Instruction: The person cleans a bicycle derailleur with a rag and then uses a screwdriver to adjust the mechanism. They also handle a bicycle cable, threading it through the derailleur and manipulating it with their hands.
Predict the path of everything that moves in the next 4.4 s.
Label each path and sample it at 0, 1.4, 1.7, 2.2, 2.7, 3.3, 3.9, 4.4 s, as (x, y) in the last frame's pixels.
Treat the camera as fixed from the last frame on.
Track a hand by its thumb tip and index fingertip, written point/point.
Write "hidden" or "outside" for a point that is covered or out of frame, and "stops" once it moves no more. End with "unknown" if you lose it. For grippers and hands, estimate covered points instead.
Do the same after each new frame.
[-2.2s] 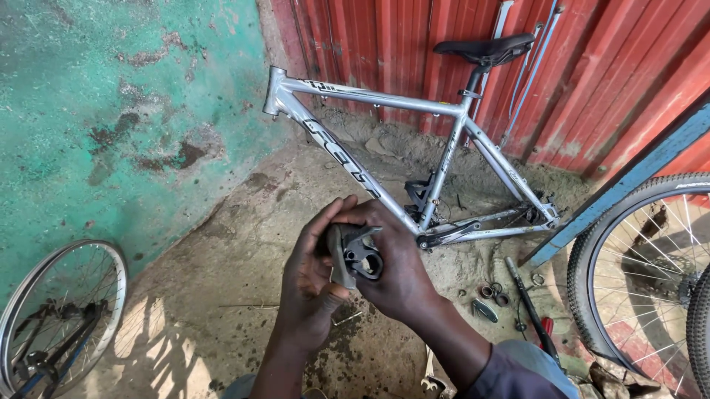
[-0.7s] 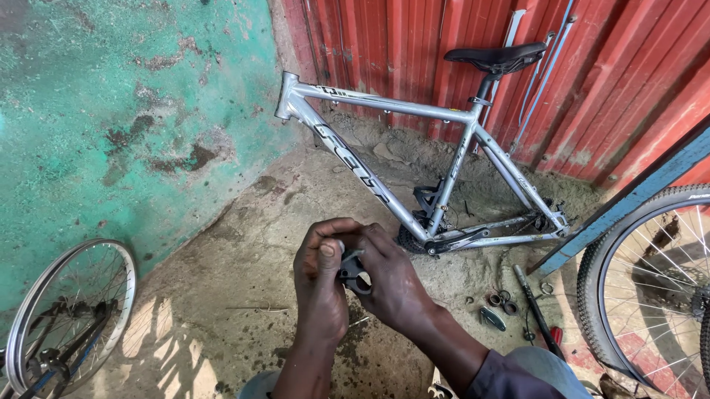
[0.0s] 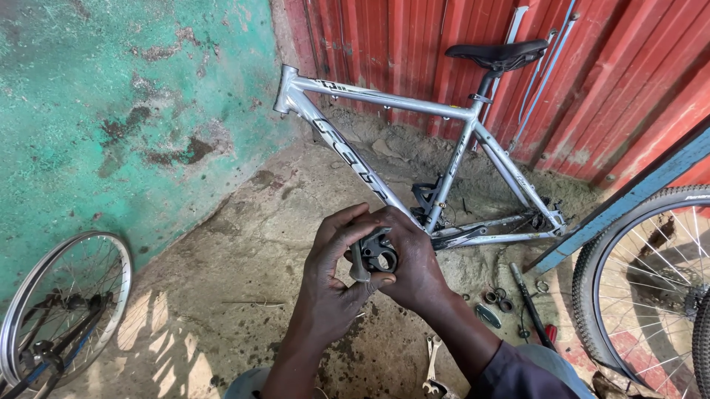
black bicycle gear shifter: (373, 254) (376, 257) (377, 261) (381, 256) (362, 263) (356, 268) (382, 258) (387, 254)
left hand: (397, 282)/(379, 225) (399, 281)/(382, 233) (399, 285)/(386, 237) (385, 306)/(376, 220) (348, 246)/(366, 226) (348, 247)/(361, 233) (395, 284)/(383, 230) (399, 281)/(390, 226)
right hand: (356, 271)/(364, 233) (361, 271)/(363, 241) (358, 271)/(363, 234) (354, 267)/(363, 231) (363, 273)/(356, 234) (356, 268)/(355, 250) (362, 262)/(368, 222) (367, 264)/(374, 227)

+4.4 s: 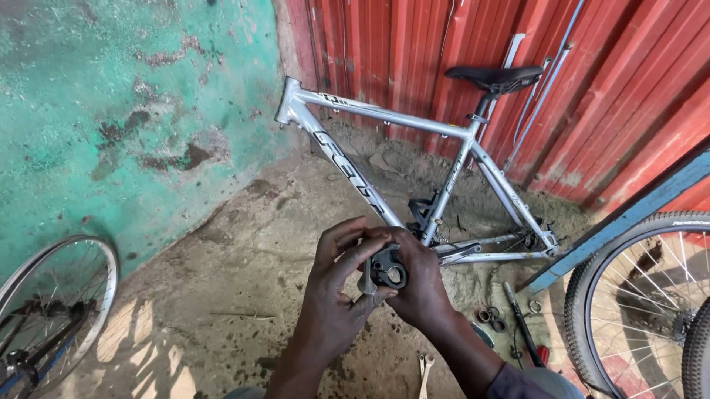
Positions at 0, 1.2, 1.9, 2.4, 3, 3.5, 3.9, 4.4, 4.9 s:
black bicycle gear shifter: (384, 268) (385, 249) (381, 253) (382, 255) (390, 261) (388, 258) (379, 254) (392, 251) (373, 263)
left hand: (396, 295)/(388, 240) (400, 269)/(395, 220) (395, 274)/(391, 226) (396, 280)/(387, 221) (400, 302)/(394, 229) (398, 305)/(390, 218) (377, 264)/(383, 218) (396, 288)/(384, 210) (361, 255)/(375, 220)
right hand: (364, 278)/(371, 240) (372, 253)/(383, 217) (364, 263)/(366, 221) (363, 264)/(370, 226) (360, 265)/(373, 227) (360, 264)/(378, 225) (360, 257)/(379, 234) (363, 264)/(382, 225) (357, 266)/(361, 241)

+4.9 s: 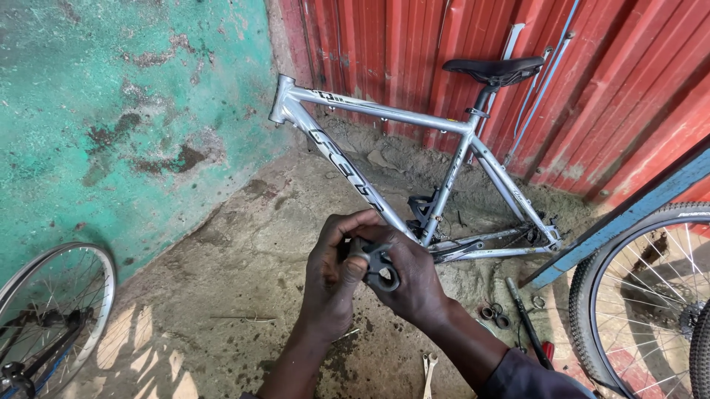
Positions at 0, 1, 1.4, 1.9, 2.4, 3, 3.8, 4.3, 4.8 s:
black bicycle gear shifter: (374, 264) (397, 261) (392, 263) (392, 263) (391, 254) (340, 244) (374, 235) (463, 242) outside
left hand: (361, 257)/(377, 219) (412, 307)/(398, 225) (411, 284)/(396, 245) (410, 279)/(394, 243) (415, 278)/(389, 242) (327, 224)/(352, 229) (394, 237)/(391, 227) (495, 256)/(476, 244) outside
right hand: (357, 266)/(362, 240) (372, 273)/(390, 233) (380, 272)/(385, 237) (376, 272)/(383, 235) (380, 271)/(382, 242) (379, 301)/(381, 274) (463, 256)/(452, 235) unknown

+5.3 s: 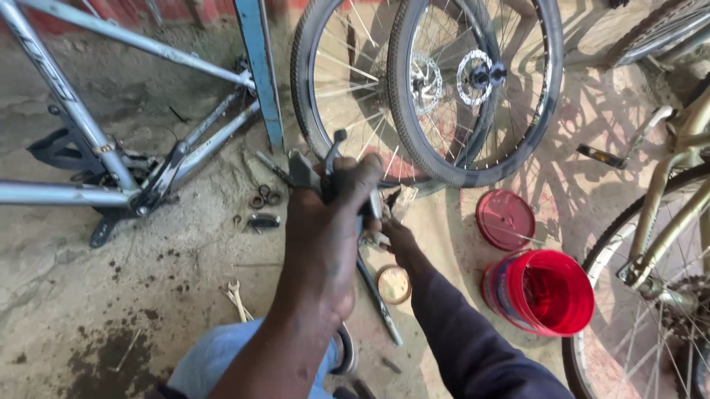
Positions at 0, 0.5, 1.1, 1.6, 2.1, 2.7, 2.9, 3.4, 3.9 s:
black bicycle gear shifter: (336, 183) outside outside outside outside outside outside outside outside
dirty rag: (394, 208) (185, 212) outside outside outside outside outside outside outside
left hand: (368, 170)/(373, 182) (35, 208)/outside outside outside outside outside outside outside outside
right hand: (387, 223)/(382, 220) (189, 188)/(211, 168) outside outside outside outside outside outside outside

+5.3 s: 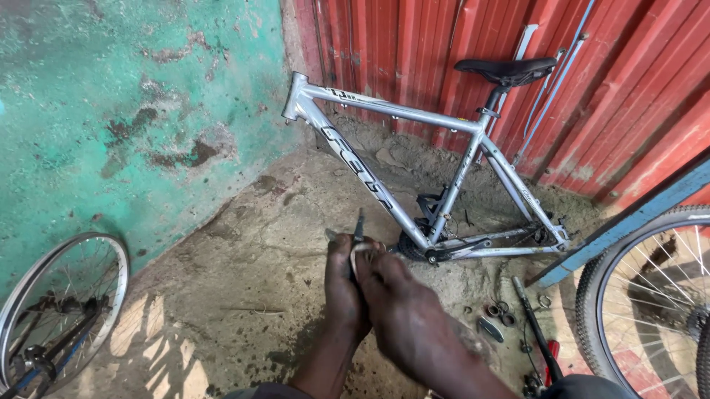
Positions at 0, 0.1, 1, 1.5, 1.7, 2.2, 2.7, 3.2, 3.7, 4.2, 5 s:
black bicycle gear shifter: (355, 249) (358, 244) (339, 254) (352, 254) (352, 254) (380, 260) (376, 266) (367, 262) (379, 264) (364, 261) (363, 253)
dirty rag: (364, 257) (373, 237) (404, 293) (398, 284) (405, 280) (420, 296) (419, 307) (399, 298) (438, 296) (417, 295) (426, 309)
left hand: (345, 235)/(365, 237) (350, 233)/(376, 240) (309, 231)/(343, 225) (344, 234)/(340, 221) (360, 238)/(339, 208) (406, 264)/(402, 230) (415, 273)/(396, 267) (398, 266)/(390, 267) (422, 278)/(411, 267) (389, 255)/(382, 263) (347, 219)/(368, 218)
right hand: (370, 286)/(356, 255) (366, 265)/(365, 253) (387, 294)/(382, 260) (405, 260)/(405, 261) (414, 243)/(411, 248) (433, 235)/(422, 240) (429, 240)/(423, 230) (419, 274)/(425, 262) (420, 261)/(421, 245) (424, 264)/(428, 270) (423, 245)/(421, 247)

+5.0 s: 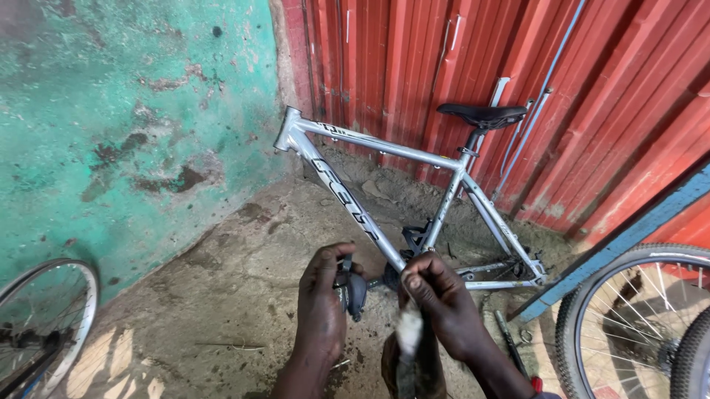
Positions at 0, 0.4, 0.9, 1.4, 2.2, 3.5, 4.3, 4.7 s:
black bicycle gear shifter: (352, 288) (353, 276) (353, 281) (369, 291) (358, 287) (351, 288) (359, 279) (348, 291)
dirty rag: (412, 346) (393, 351) (402, 359) (404, 357) (393, 363) (389, 324) (381, 351) (382, 352)
left hand: (336, 254)/(357, 254) (327, 252)/(312, 234) (333, 258)/(338, 240) (360, 284)/(349, 264) (347, 278)/(344, 259) (322, 263)/(333, 263) (334, 269)/(342, 258) (325, 275)/(337, 267)
right hand: (409, 282)/(406, 283) (381, 303)/(379, 297) (378, 301)/(383, 299) (386, 298)/(390, 300) (384, 290)/(387, 295) (397, 295)/(399, 295) (381, 313)/(384, 300) (378, 315)/(377, 310)

